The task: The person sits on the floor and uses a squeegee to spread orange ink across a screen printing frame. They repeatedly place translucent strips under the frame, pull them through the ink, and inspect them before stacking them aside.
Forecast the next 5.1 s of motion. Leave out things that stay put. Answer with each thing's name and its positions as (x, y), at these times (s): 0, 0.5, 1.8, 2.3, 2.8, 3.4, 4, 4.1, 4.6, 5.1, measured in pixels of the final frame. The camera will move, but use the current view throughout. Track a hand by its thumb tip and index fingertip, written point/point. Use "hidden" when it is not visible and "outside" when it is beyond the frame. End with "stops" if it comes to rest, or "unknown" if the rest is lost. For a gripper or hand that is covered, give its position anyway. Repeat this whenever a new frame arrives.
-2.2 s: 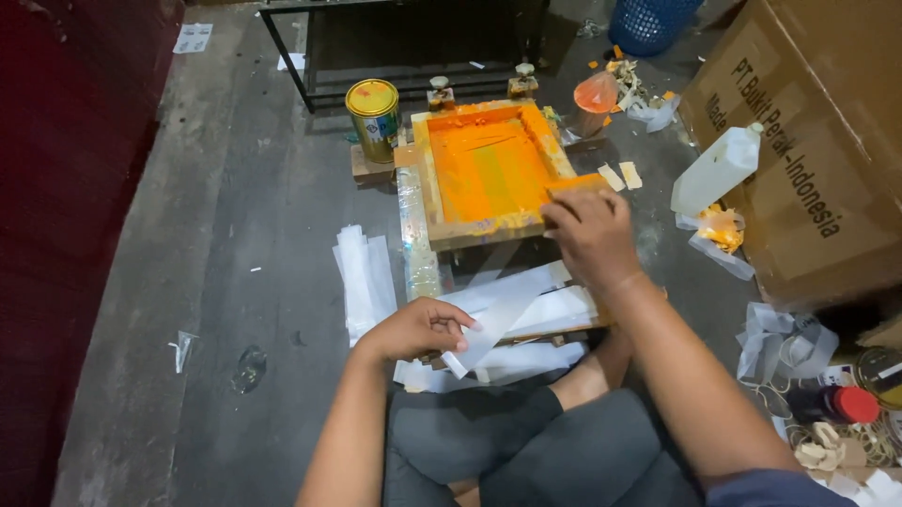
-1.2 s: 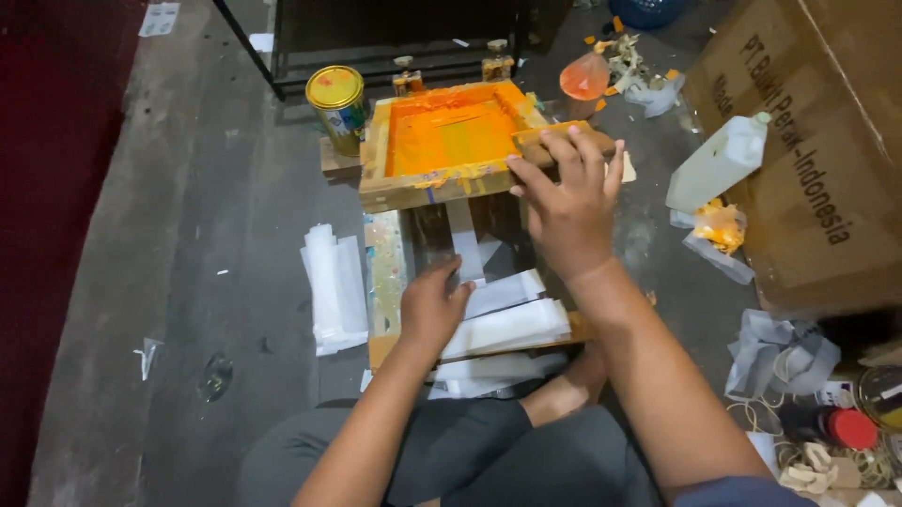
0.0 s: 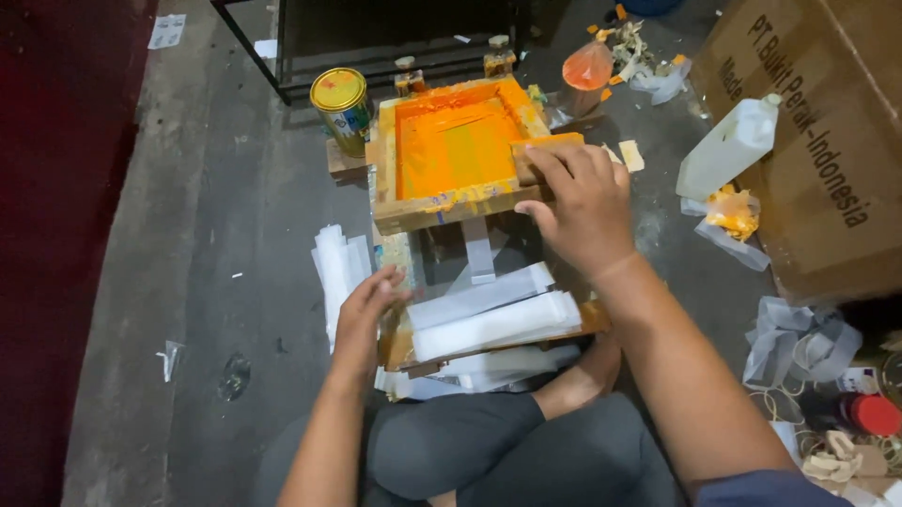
wooden screen printing frame: (459, 151) (465, 180) (458, 181) stops
wooden squeegee: (550, 158) (539, 215) (470, 189) (473, 206) (476, 234) (475, 214) (473, 238) (472, 237) (476, 187) (474, 218)
left hand: (387, 283)/(392, 266) (423, 283)/(408, 264) (403, 278)/(402, 268) stops
right hand: (526, 206)/(530, 153) (528, 264)/(520, 221) (471, 203)/(456, 187) (467, 216)/(453, 207) (470, 246)/(463, 244) (470, 234)/(452, 204) (462, 256)/(453, 248) (461, 254)/(453, 251) (469, 203)/(451, 178) (468, 239)/(452, 211)

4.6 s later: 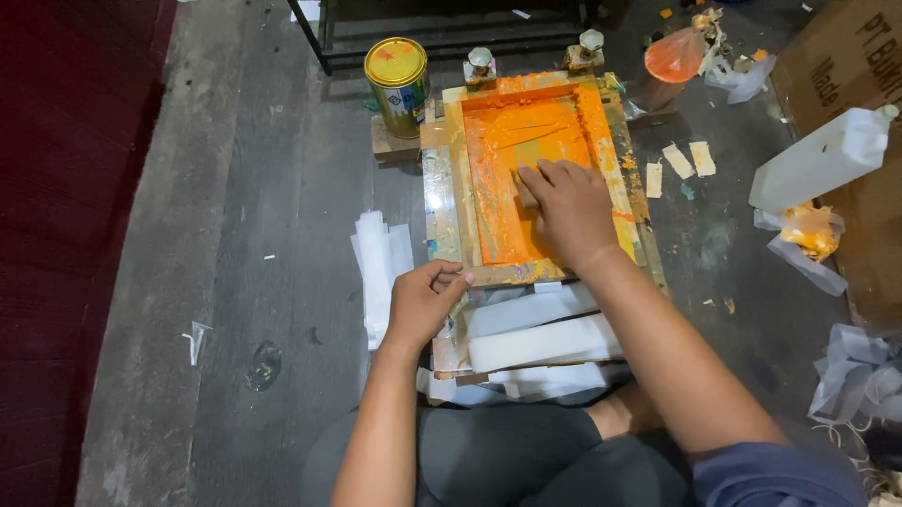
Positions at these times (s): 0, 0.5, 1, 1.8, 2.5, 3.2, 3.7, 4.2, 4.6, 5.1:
wooden squeegee: (550, 186) (545, 220) (548, 244) (546, 218) (543, 239) (547, 238) (544, 230) (541, 213) (541, 233) (540, 221)
right hand: (540, 203)/(522, 173) (538, 243)/(519, 210) (536, 266)/(522, 248) (541, 239)/(523, 212) (534, 254)/(519, 236) (537, 253)/(531, 244) (536, 250)/(524, 229) (535, 228)/(517, 205) (532, 252)/(524, 237) (536, 240)/(521, 218)

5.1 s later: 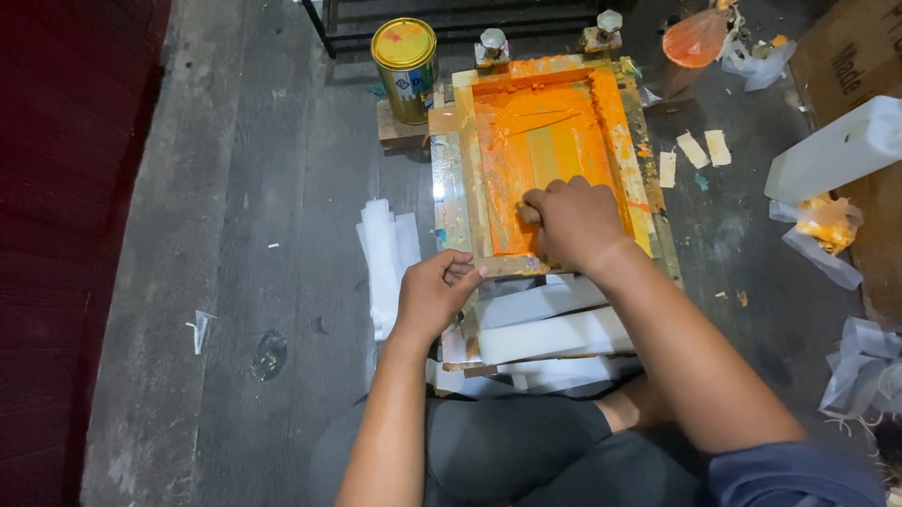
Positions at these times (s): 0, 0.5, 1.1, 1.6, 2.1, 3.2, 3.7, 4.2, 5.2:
wooden squeegee: (551, 211) (554, 225) (553, 241) (553, 238) (549, 215) (545, 224) (546, 232) (554, 240) (579, 217)
right hand: (547, 231)/(531, 208) (545, 246)/(535, 224) (542, 260)/(536, 246) (542, 259)/(532, 242) (543, 236)/(530, 210) (538, 245)/(525, 217) (544, 249)/(525, 226) (545, 259)/(528, 236) (573, 235)/(559, 212)

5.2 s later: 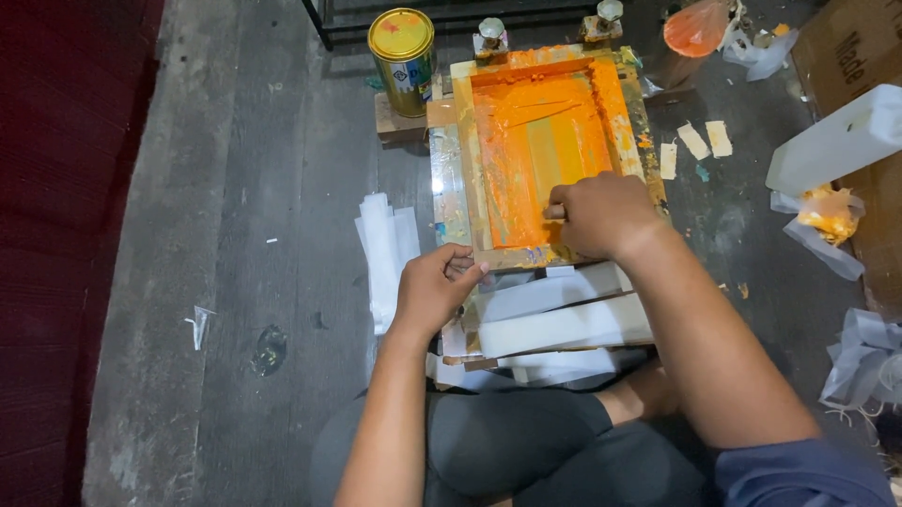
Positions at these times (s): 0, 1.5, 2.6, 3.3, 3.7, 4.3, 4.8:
wooden screen printing frame: (544, 159) (544, 159) (546, 158) (556, 140) (560, 123) (570, 122) (561, 133)
wooden squeegee: (579, 210) (598, 218) (649, 212) (670, 185) (697, 152) (706, 154) (692, 176)
translucent strip: (560, 272) (560, 272) (560, 272) (560, 272) (560, 272) (557, 231) (539, 294)
left hand: (485, 267)/(470, 253) (477, 263)/(469, 251) (493, 274)/(469, 242) (459, 257)/(474, 250) (552, 285)/(556, 253) (532, 258)/(534, 249) (469, 312)/(462, 306)
right hand: (573, 228)/(559, 205) (586, 240)/(571, 209) (624, 258)/(620, 204) (636, 226)/(646, 177) (647, 201)/(660, 151) (644, 200)/(658, 151) (635, 217)/(645, 173)

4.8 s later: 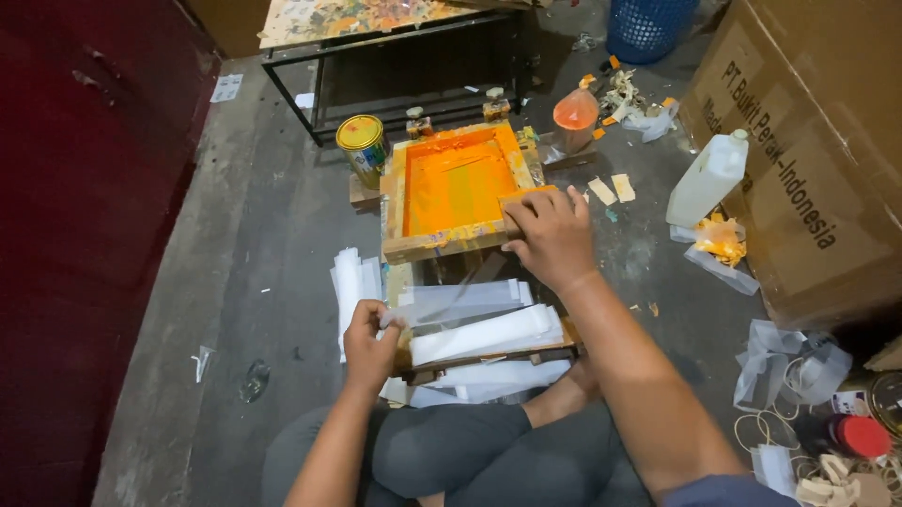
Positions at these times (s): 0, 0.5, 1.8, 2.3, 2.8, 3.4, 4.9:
wooden screen printing frame: (457, 189) (461, 208) stops
wooden squeegee: (530, 208) (528, 243) (526, 257) stops
translucent strip: (434, 301) (419, 323) (414, 285) (430, 298) (431, 302) (408, 282) (428, 282)
left hand: (395, 325)/(387, 319) (386, 334)/(382, 318) (414, 332)/(411, 328) (414, 339)/(414, 332) (407, 342)/(405, 327) (391, 325)/(386, 321) (407, 329)/(402, 321)
right hand: (514, 244)/(509, 210) (515, 271)/(508, 241) (429, 302)/(430, 302) (468, 261)/(463, 259) (476, 261)/(468, 247) (476, 250)/(474, 242) (417, 327)/(418, 328)

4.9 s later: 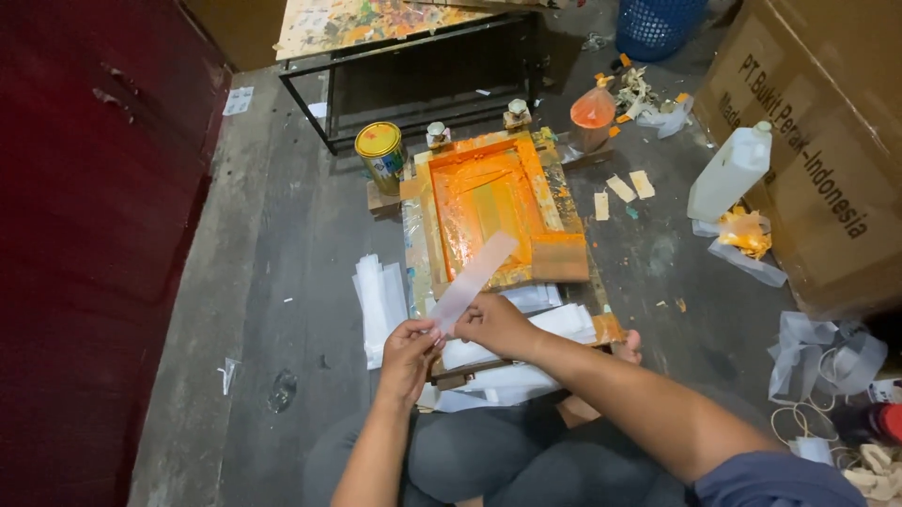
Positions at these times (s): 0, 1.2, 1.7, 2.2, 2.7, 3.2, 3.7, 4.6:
right hand: (453, 330)/(452, 331) (518, 242)/(516, 233) (522, 235)/(520, 227) (523, 234)/(522, 224) (527, 237)/(523, 226) (521, 243)/(517, 233) (522, 245)/(516, 237) (529, 235)/(516, 225)

